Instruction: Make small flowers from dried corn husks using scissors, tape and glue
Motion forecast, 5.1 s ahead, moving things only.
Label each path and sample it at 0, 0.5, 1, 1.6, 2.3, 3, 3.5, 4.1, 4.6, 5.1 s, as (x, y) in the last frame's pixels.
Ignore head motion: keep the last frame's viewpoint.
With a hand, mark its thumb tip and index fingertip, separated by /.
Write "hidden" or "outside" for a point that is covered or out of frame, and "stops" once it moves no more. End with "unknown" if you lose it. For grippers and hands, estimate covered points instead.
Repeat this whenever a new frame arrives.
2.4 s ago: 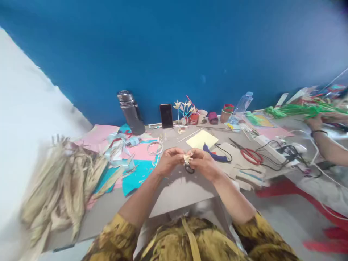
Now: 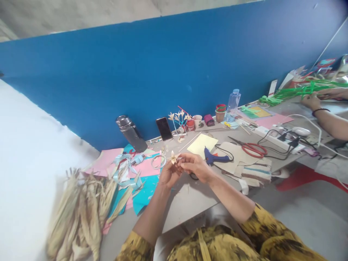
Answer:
small corn husk flower: (174, 159) (183, 164) (187, 162) (189, 160) (175, 158) (172, 157) (174, 156) (176, 158) stops
left hand: (176, 159)/(176, 159) (179, 162)/(178, 160) (182, 161)/(181, 160) (186, 165)/(186, 165) (177, 161)/(177, 160) (176, 159)/(174, 161) (177, 160)/(176, 163) (178, 162)/(178, 165) stops
right hand: (181, 167)/(176, 159) (187, 164)/(188, 165) (188, 160)/(191, 163) (191, 157)/(192, 160) (191, 175)/(193, 179) (187, 181)/(185, 184) (182, 160)/(178, 160) (181, 161)/(178, 161) stops

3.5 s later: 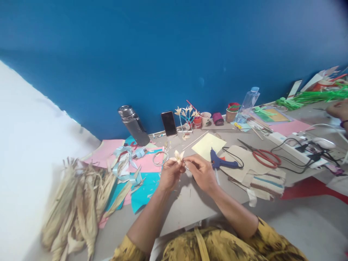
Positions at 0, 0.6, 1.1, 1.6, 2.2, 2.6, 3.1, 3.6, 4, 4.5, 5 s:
small corn husk flower: (179, 157) (181, 159) (183, 159) (184, 159) (185, 160) (186, 161) (187, 161) (183, 159) (190, 164) (200, 168) (178, 188)
left hand: (183, 162)/(181, 164) (183, 163)/(182, 167) (182, 164)/(183, 165) (182, 164)/(183, 166) (183, 165)/(183, 166) (187, 165)/(185, 169) (187, 165)/(186, 168) (185, 162)/(185, 165) (188, 164)/(188, 163) (184, 164)/(185, 163) (172, 193)/(175, 190)
right hand: (188, 162)/(183, 162) (187, 164)/(184, 164) (187, 164)/(184, 165) (187, 164)/(185, 165) (187, 165)/(185, 165) (189, 164)/(188, 164) (189, 165)/(188, 166) (194, 161)/(191, 160) (192, 164)/(194, 171) (202, 169)/(204, 173) (178, 190)/(184, 194)

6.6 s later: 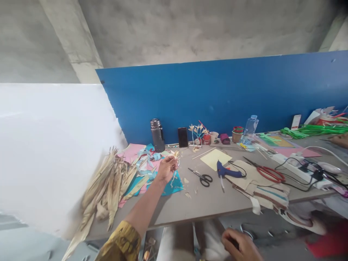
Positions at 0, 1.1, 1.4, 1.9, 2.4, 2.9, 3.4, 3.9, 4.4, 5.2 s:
small corn husk flower: (175, 155) (185, 174) (185, 174) (185, 172) (185, 170) (188, 168) (178, 159) stops
left hand: (179, 159)/(174, 162) (184, 168)/(186, 171) (186, 171)/(186, 172) (186, 169)/(184, 171) (181, 165)/(186, 166) (189, 173)/(188, 173) (177, 163)/(177, 162) (175, 163)/(177, 164) (175, 160)/(175, 160) (177, 162)/(177, 165)

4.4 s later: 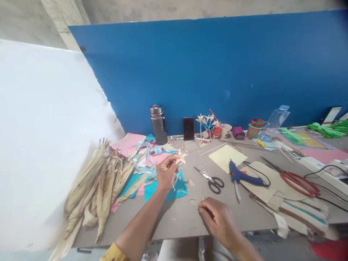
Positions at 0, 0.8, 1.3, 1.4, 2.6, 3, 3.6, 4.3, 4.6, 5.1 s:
small corn husk flower: (181, 157) (181, 161) (177, 157) (177, 158) (180, 157) (181, 157) (180, 159) (182, 158) (184, 160) (186, 165)
left hand: (180, 160)/(179, 160) (182, 163)/(181, 165) (180, 159)/(180, 163) (180, 159)/(181, 163) (183, 163)/(180, 165) (184, 165)/(182, 165) (184, 164)/(184, 167) (186, 164)/(186, 168) (186, 164)/(187, 170) (188, 169)/(187, 172)
right hand: (202, 208)/(200, 214) (202, 208)/(201, 214) (202, 208)/(201, 214) (202, 208)/(201, 214) (191, 182)/(190, 191) unknown

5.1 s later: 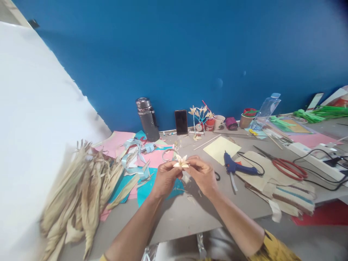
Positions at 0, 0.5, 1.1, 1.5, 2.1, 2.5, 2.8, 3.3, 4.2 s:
small corn husk flower: (181, 162) (182, 166) (173, 157) (175, 156) (180, 159) (176, 152) (176, 151) (185, 152) (204, 163)
left hand: (183, 167)/(182, 170) (183, 169)/(180, 171) (177, 164)/(175, 168) (178, 162)/(177, 166) (180, 164)/(178, 169) (178, 159)/(178, 162) (176, 156)/(175, 162) (193, 159)/(191, 161) (201, 168)/(203, 168)
right hand: (184, 166)/(183, 167) (184, 168)/(182, 170) (185, 170)/(181, 171) (185, 170)/(181, 171) (186, 169)/(183, 171) (236, 168)/(232, 170) (239, 171)/(236, 173) (231, 175)/(227, 178) (209, 159)/(208, 165)

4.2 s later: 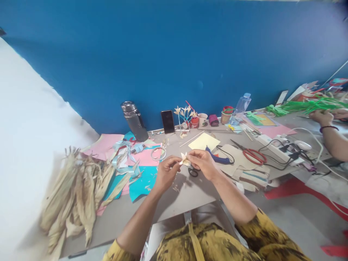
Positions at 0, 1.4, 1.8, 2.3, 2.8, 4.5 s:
small corn husk flower: (184, 159) (173, 169) (172, 172) (175, 168) (168, 151) (165, 133)
left hand: (182, 164)/(183, 163) (165, 166)/(160, 167) (160, 167)/(161, 162) (173, 169)/(175, 171) (168, 157)/(164, 158) (170, 136)/(167, 139)
right hand: (187, 157)/(187, 161) (174, 169)/(174, 165) (175, 168)/(178, 169) (178, 167)/(177, 168) (199, 169)/(198, 172) unknown

